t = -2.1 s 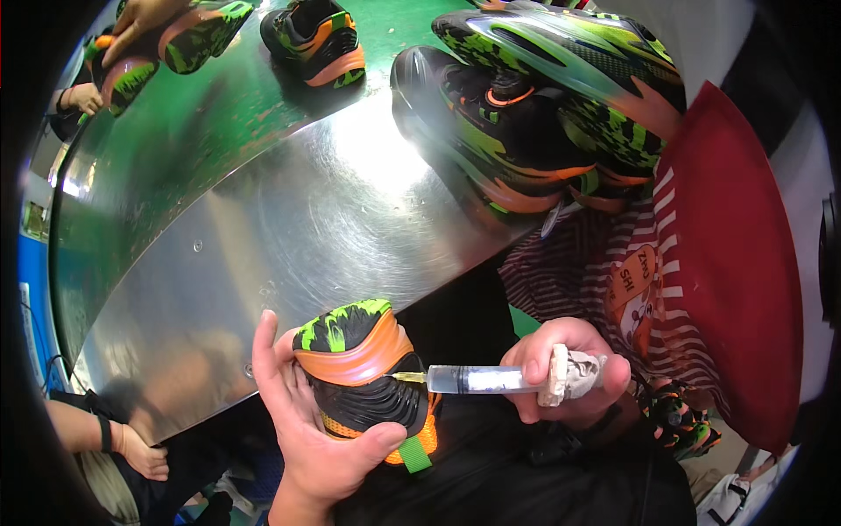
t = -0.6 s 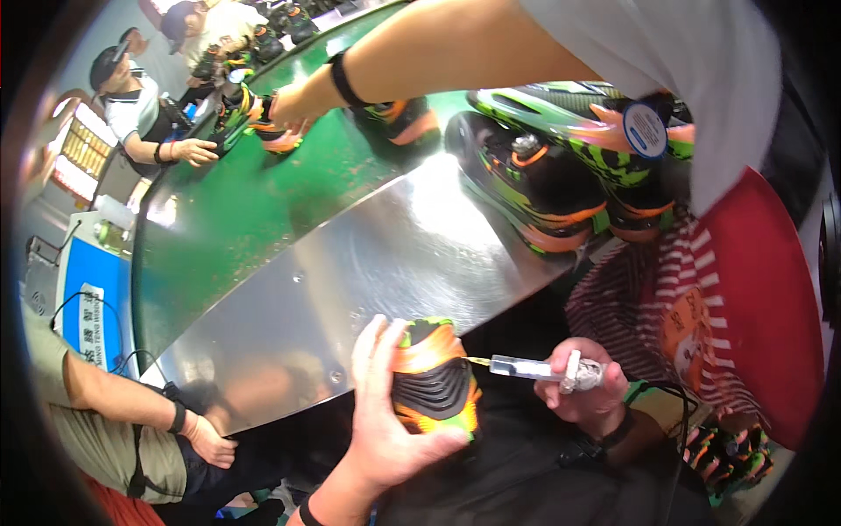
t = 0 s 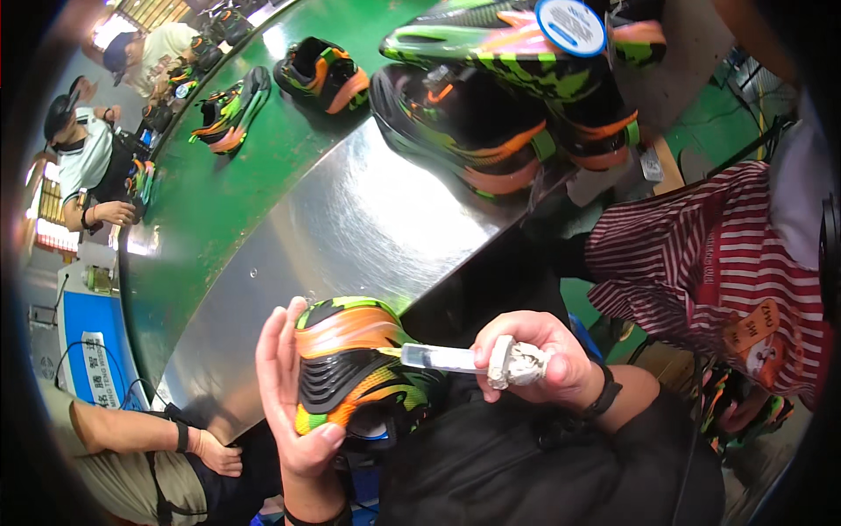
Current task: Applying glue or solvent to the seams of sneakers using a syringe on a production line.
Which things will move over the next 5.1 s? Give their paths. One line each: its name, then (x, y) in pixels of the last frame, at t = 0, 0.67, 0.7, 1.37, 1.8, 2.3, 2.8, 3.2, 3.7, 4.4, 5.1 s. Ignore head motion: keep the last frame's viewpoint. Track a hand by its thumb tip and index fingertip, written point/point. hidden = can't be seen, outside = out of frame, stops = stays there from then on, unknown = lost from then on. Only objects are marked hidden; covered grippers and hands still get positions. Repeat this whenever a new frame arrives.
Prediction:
glue syringe: (457, 359) (463, 335) (462, 334) (496, 273) (464, 277) (445, 279) (446, 275) (447, 265) (423, 283) (449, 325) (439, 308)
black, green and orange sneaker: (361, 368) (337, 363) (336, 362) (315, 357) (284, 346) (273, 325) (205, 264) (259, 142) (278, 115) hidden hidden
black, green and orange sneaker: hidden hidden hidden hidden outside outside outside outside outside (558, 24) (370, 161)
black, green and orange sneaker with round blue tag: (506, 46) (506, 46) (506, 46) (506, 46) (506, 46) (506, 46) (506, 46) (506, 46) (506, 46) (528, 96) (299, 230)
right hand: (567, 366)/(468, 350) (556, 339)/(464, 338) (557, 338)/(464, 338) (623, 309)/(522, 280) (561, 302)/(488, 281) (534, 303)/(471, 285) (519, 294)/(461, 282) (507, 287)/(456, 277) (468, 312)/(425, 294) (478, 359)/(442, 330) (424, 347)/(403, 309)

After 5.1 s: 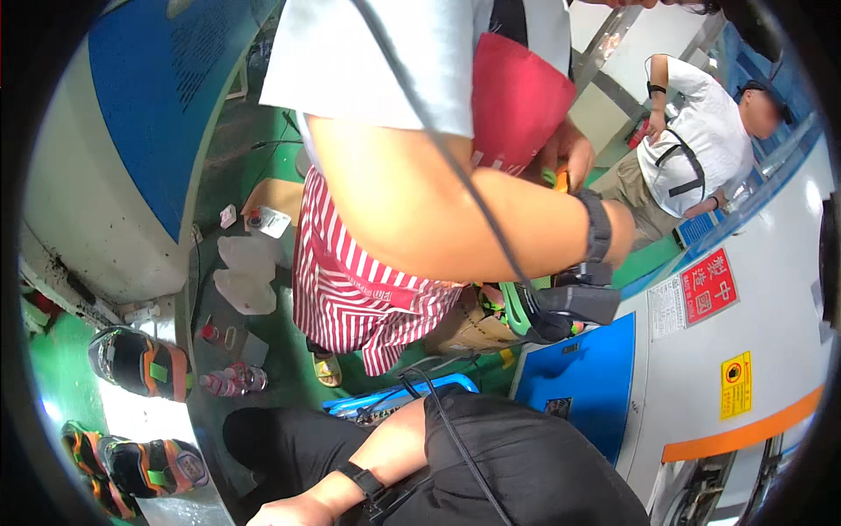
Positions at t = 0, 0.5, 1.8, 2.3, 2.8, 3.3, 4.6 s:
black, green and orange sneaker: (143, 512) outside hidden hidden hidden outside outside

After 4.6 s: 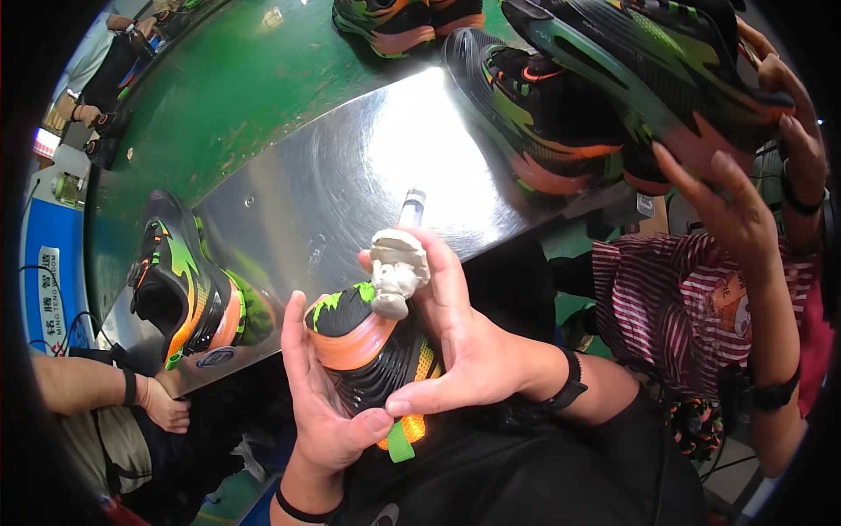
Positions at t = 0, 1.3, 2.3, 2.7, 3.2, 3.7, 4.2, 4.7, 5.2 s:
glue syringe: (402, 247) (369, 277) (406, 235) (486, 249) (573, 388) (460, 376) (439, 366) (434, 367) (457, 360)
black, green and orange sneaker: (372, 362) (339, 407) (354, 342) (377, 337) (416, 327) (417, 322) stops
left hand: (390, 414)/(298, 293) (376, 509)/(261, 323) (381, 383)/(299, 280) (420, 384)/(306, 288) (464, 374)/(336, 280) (470, 371)/(348, 276) stops
right hand: (393, 404)/(404, 217) (378, 468)/(372, 238) (409, 357)/(392, 214) (512, 309)/(485, 240) (734, 459)/(618, 415) (648, 515)/(480, 387) (594, 523)/(452, 367) outside/(446, 364) outside/(477, 355)

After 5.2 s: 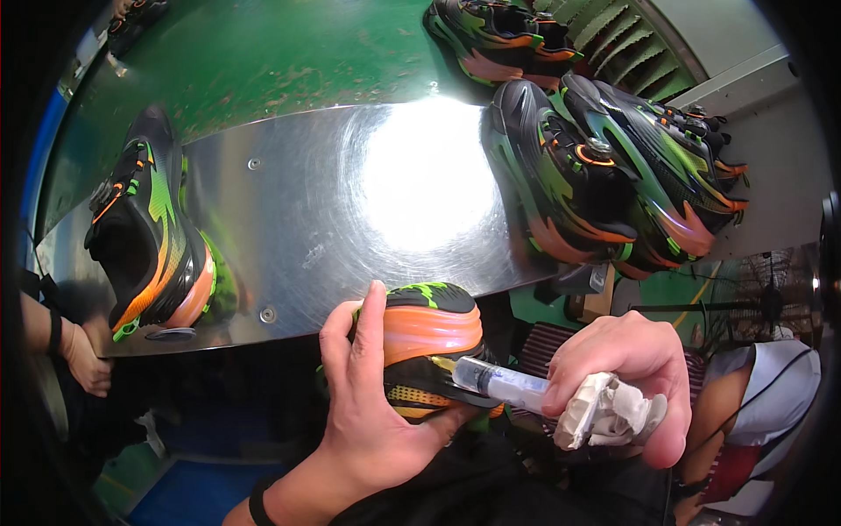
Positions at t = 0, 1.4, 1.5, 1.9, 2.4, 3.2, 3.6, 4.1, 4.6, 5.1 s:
glue syringe: (528, 392) (549, 335) (548, 334) (528, 328) (521, 322) (595, 334) (580, 333) (527, 307) (492, 291) (489, 287)
black, green and orange sneaker: (427, 350) (393, 355) (392, 355) (380, 356) (366, 358) (379, 354) hidden outside (381, 14) (386, 26)
left hand: (461, 410)/(377, 284) (445, 408)/(344, 274) (446, 410)/(339, 274) unknown
right hand: (670, 500)/(538, 389) (653, 312)/(540, 320) (648, 307)/(540, 318) (610, 300)/(527, 307) (579, 297)/(539, 297) (659, 363)/(604, 335) (634, 361)/(582, 329) (582, 361)/(519, 323) (532, 375)/(498, 315) (502, 364)/(489, 299)

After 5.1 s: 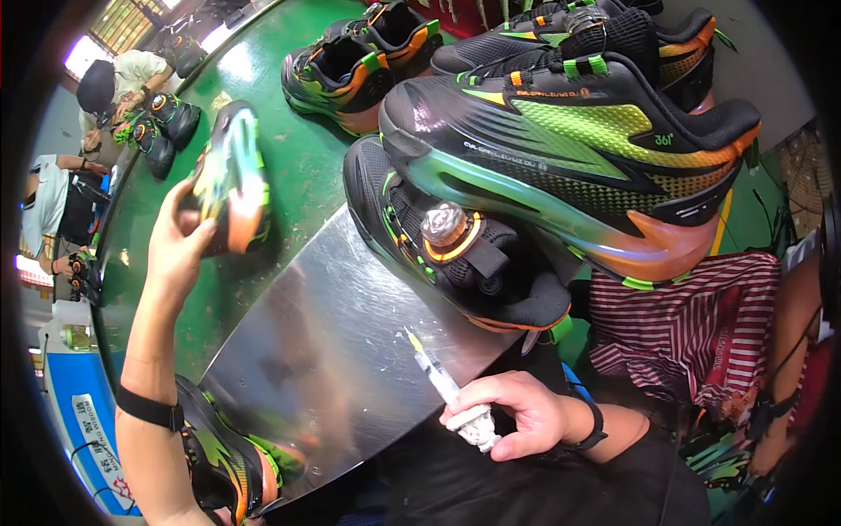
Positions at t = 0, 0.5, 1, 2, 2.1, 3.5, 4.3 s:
glue syringe: (449, 391) (477, 429) (466, 510) outside outside hidden (439, 506)
black, green and orange sneaker: (234, 181) (246, 199) stops
black, green and orange sneaker with round blue tag: (226, 454) (226, 454) (226, 454) (226, 454) (226, 454) (226, 454) outside
left hand: (212, 223)/(199, 187) (302, 353)/(294, 305) (277, 511)/(257, 470) outside/(386, 521) outside/(334, 522) unknown
right hand: (486, 457)/(453, 403) (521, 470)/(501, 454) outside outside outside (444, 443)/(429, 426) outside

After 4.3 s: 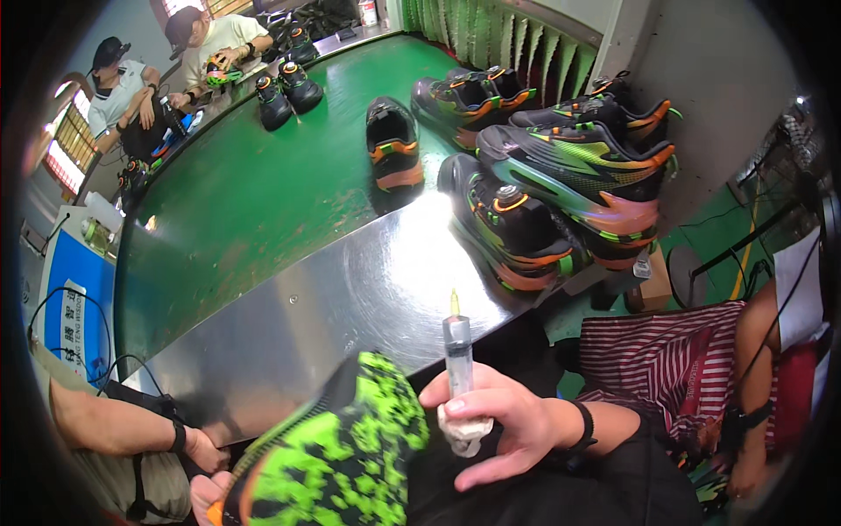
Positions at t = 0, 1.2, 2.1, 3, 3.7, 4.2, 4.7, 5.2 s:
glue syringe: (460, 371) (416, 336) (415, 338) (415, 349) (447, 336) (493, 365) (452, 440) (438, 435)
black, green and orange sneaker with round blue tag: (328, 454) (368, 418) (381, 410) (376, 406) (385, 408) (394, 412) (426, 407) (434, 405)
left hand: outside/(199, 473) (300, 397)/(346, 363) (407, 432)/(331, 368) (375, 427)/(340, 360) (397, 432)/(337, 360) (411, 435)/(340, 359) (443, 436)/(360, 361) (452, 438)/(363, 357)
right hand: (460, 484)/(440, 406) (413, 407)/(407, 316) (404, 467)/(409, 329) (395, 456)/(403, 340) (452, 432)/(435, 333) (531, 420)/(506, 355) (534, 508)/(464, 456) outside/(448, 459)

